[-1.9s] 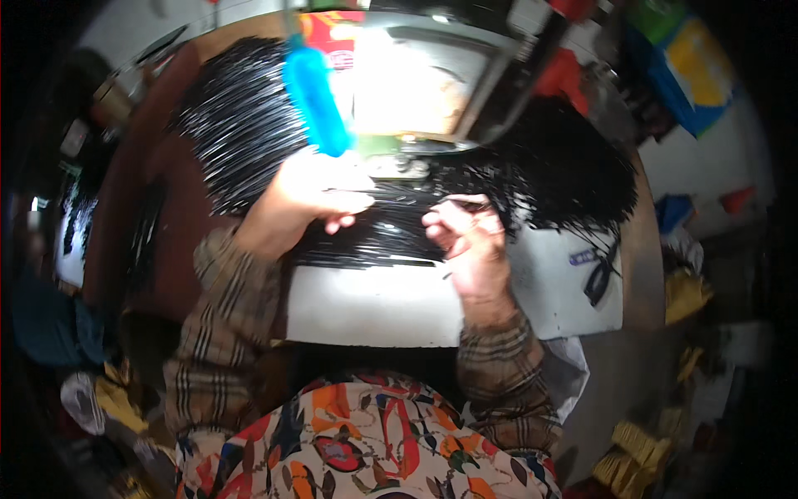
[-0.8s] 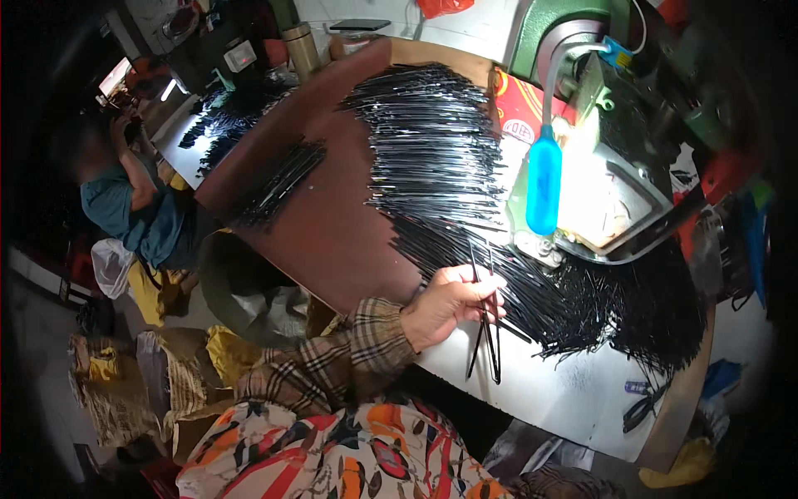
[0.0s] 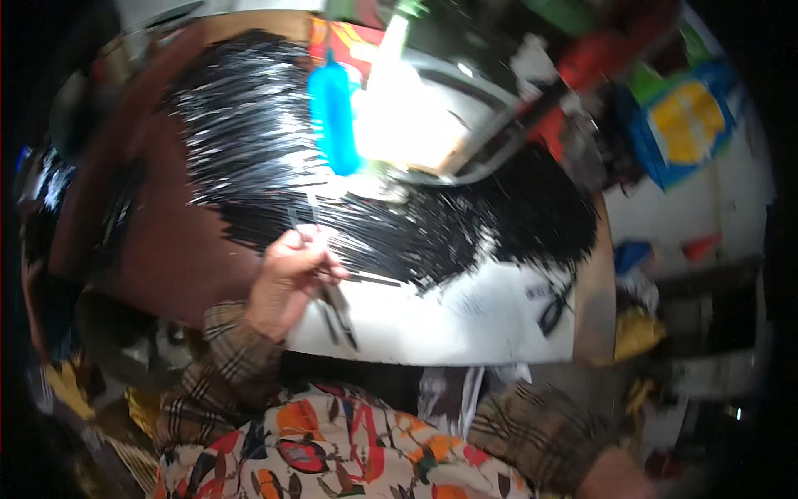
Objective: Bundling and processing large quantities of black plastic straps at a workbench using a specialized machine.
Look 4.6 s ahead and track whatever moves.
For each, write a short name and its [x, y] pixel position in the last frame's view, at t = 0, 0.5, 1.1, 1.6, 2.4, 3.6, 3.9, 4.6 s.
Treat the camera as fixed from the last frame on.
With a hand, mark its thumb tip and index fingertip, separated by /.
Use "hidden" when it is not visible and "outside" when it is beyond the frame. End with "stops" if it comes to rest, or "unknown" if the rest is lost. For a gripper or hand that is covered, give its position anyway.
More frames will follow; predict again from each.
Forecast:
black hinged rib assembly: [323, 284] [320, 273] [310, 271] [317, 269] [368, 259] [369, 258] [373, 256] [379, 254]
thin black wire rod: hidden hidden hidden [486, 244] [393, 293] [405, 284] [413, 281] [386, 273]
left hand: [320, 243]/[327, 237] [331, 251]/[342, 232] [327, 246]/[336, 222] [339, 243]/[348, 225] [396, 229]/[401, 217] [399, 217]/[405, 216] [376, 269]/[375, 272] [387, 253]/[384, 263]
right hand: [662, 496]/outside [346, 477]/[341, 454] [494, 264]/[503, 255] [497, 249]/[492, 238] [408, 219]/[401, 219] [421, 199]/[407, 200] [427, 206]/[412, 192] [426, 203]/[412, 197]

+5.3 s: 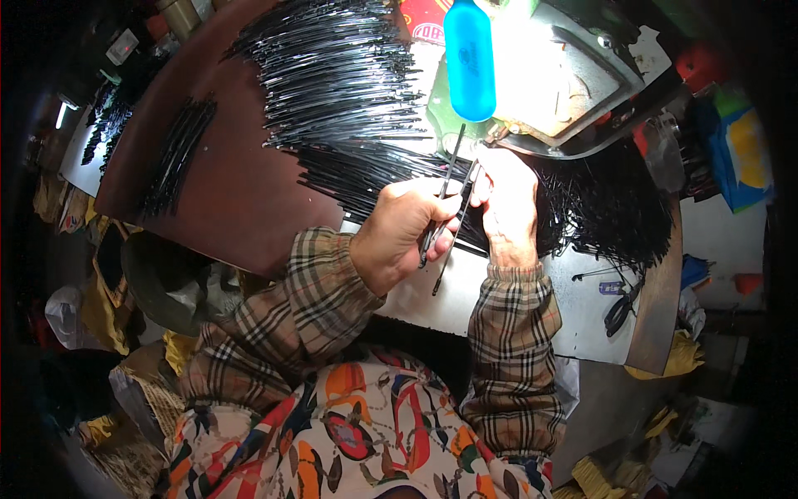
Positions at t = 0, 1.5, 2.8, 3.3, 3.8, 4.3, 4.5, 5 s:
black rib strip: hidden [375, 242] [382, 223] [432, 177] [427, 170] [428, 172] [430, 172] [433, 160]
short black link piece: hidden hidden [549, 187] [463, 175] [456, 170] [452, 168] [455, 166] [457, 157]
left hand: [446, 208]/[451, 205] [332, 240]/[329, 234] [377, 232]/[384, 225] [439, 186]/[442, 176] [433, 172]/[438, 165] [432, 175]/[437, 164] [433, 174]/[440, 164] [433, 166]/[442, 154]
right hand: [488, 159]/[473, 164] [422, 253]/[429, 252] [550, 187]/[555, 187] [473, 184]/[473, 178] [466, 182]/[466, 171] [464, 183]/[463, 177] [465, 183]/[463, 177] [467, 173]/[465, 167]

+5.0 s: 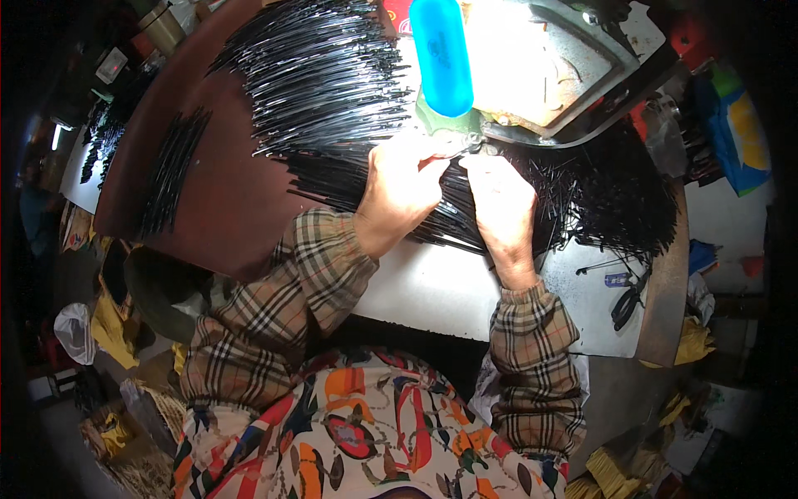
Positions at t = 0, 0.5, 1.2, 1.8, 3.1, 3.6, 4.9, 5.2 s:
black rib strip: [439, 157] [453, 143] [460, 144] [465, 145] [504, 207] [474, 187] [483, 184] [485, 185]
long black rib strip: hidden hidden hidden hidden [393, 140] [445, 157] [466, 147] [470, 146]
left hand: [440, 163]/[449, 151] [450, 147]/[456, 139] [448, 157]/[460, 142] [454, 145]/[456, 131] [365, 132]/[368, 128] [431, 162]/[444, 154] [462, 153]/[468, 157] [452, 178]/[465, 141]
right hand: [475, 170]/[473, 163] [485, 159]/[479, 146] [491, 171]/[479, 149] [492, 162]/[482, 156] [504, 187]/[492, 181] [466, 171]/[456, 174] [478, 167]/[472, 166] [487, 170]/[479, 169]

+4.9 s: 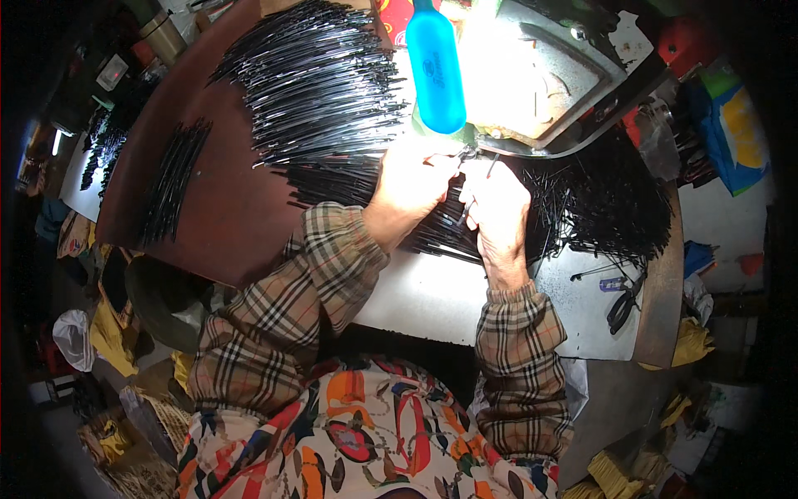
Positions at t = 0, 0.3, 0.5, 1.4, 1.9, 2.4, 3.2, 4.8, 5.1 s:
black rib strip: [476, 193] [479, 194] [480, 194] [454, 160] [453, 160] [458, 163] [465, 148] [400, 250] [408, 240]
thin black wire rod: hidden hidden hidden hidden hidden hidden hidden [584, 271] [535, 227]
left hand: [456, 163]/[462, 167] [445, 188]/[458, 151] [443, 193]/[452, 169] [425, 172]/[425, 168] [438, 152]/[435, 163] [439, 159]/[437, 163] [455, 142]/[449, 158] [397, 190]/[409, 194] [435, 192]/[436, 175]
right hand: [471, 176]/[465, 176] [480, 179]/[472, 178] [481, 177]/[471, 176] [500, 173]/[491, 166] [497, 176]/[491, 168] [498, 171]/[493, 166] [514, 160]/[509, 149] [589, 276]/[587, 264] [544, 240]/[542, 221]

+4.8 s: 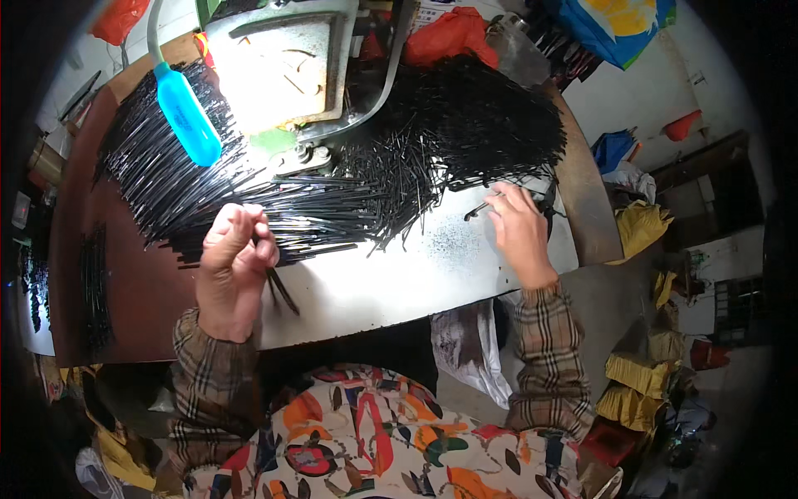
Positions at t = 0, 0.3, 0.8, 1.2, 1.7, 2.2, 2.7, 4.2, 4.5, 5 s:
black rib strip: [268, 268] [285, 255] [289, 243] [292, 241] [294, 239] [294, 221] stops
thin black wire rod: [484, 207] [403, 188] [338, 260] [326, 265] [329, 266] [328, 251] [332, 247] [315, 244] [315, 247] [313, 251]
left hand: [242, 218]/[257, 215] [288, 201]/[288, 185] [293, 191]/[293, 173] [302, 193]/[303, 164] [304, 194]/[305, 166] [308, 177]/[309, 162] [309, 176]/[313, 165] [302, 221]/[305, 221] [306, 221]/[309, 223] [298, 225]/[301, 235]
right hand: [491, 210]/[484, 199] [420, 196]/[407, 179] [314, 176]/[310, 179] [311, 174]/[306, 179] [314, 175]/[312, 181] [319, 165]/[312, 167] [325, 156]/[312, 165] [329, 155]/[318, 156] [334, 154]/[318, 154] [327, 157]/[312, 157]

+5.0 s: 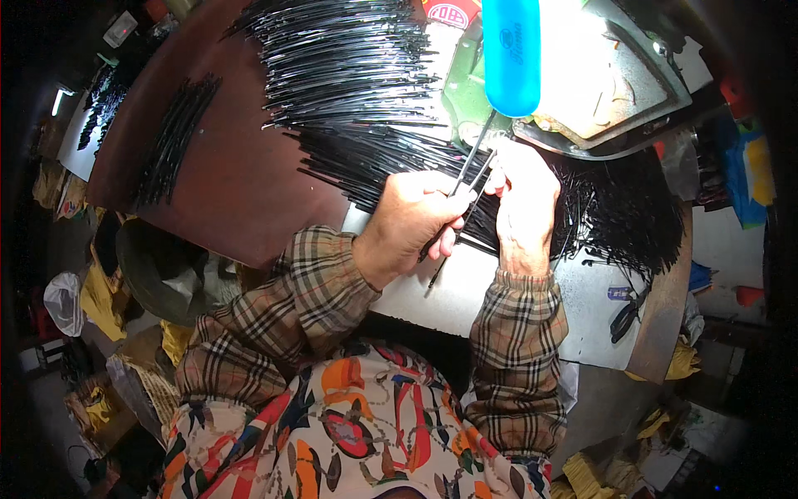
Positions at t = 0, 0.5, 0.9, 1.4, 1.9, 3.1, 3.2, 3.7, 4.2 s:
black rib strip: [459, 197] [464, 204] [471, 193] [181, 120] hidden hidden hidden hidden hidden
thin black wire rod: [456, 235] [474, 241] hidden hidden hidden hidden hidden hidden hidden
black rib strip: hidden hidden hidden hidden [384, 222] [434, 186] [447, 175] [453, 163] [458, 165]
short black link piece: hidden hidden hidden hidden hidden [593, 214] [584, 212] [484, 172] [486, 159]
left hand: [462, 204]/[461, 215] [477, 205]/[485, 209] [471, 202]/[480, 207] [178, 146]/[178, 119] [322, 203]/[321, 196] [434, 194]/[443, 178] [453, 183]/[460, 167] [461, 171]/[467, 164] [462, 173]/[466, 159]
right hand: [515, 157]/[498, 146] [521, 161]/[501, 155] [510, 161]/[497, 162] [477, 163]/[475, 159] [425, 241]/[436, 236] [590, 201]/[593, 200] [579, 195]/[582, 192] [493, 183]/[492, 172] [495, 180]/[494, 174]

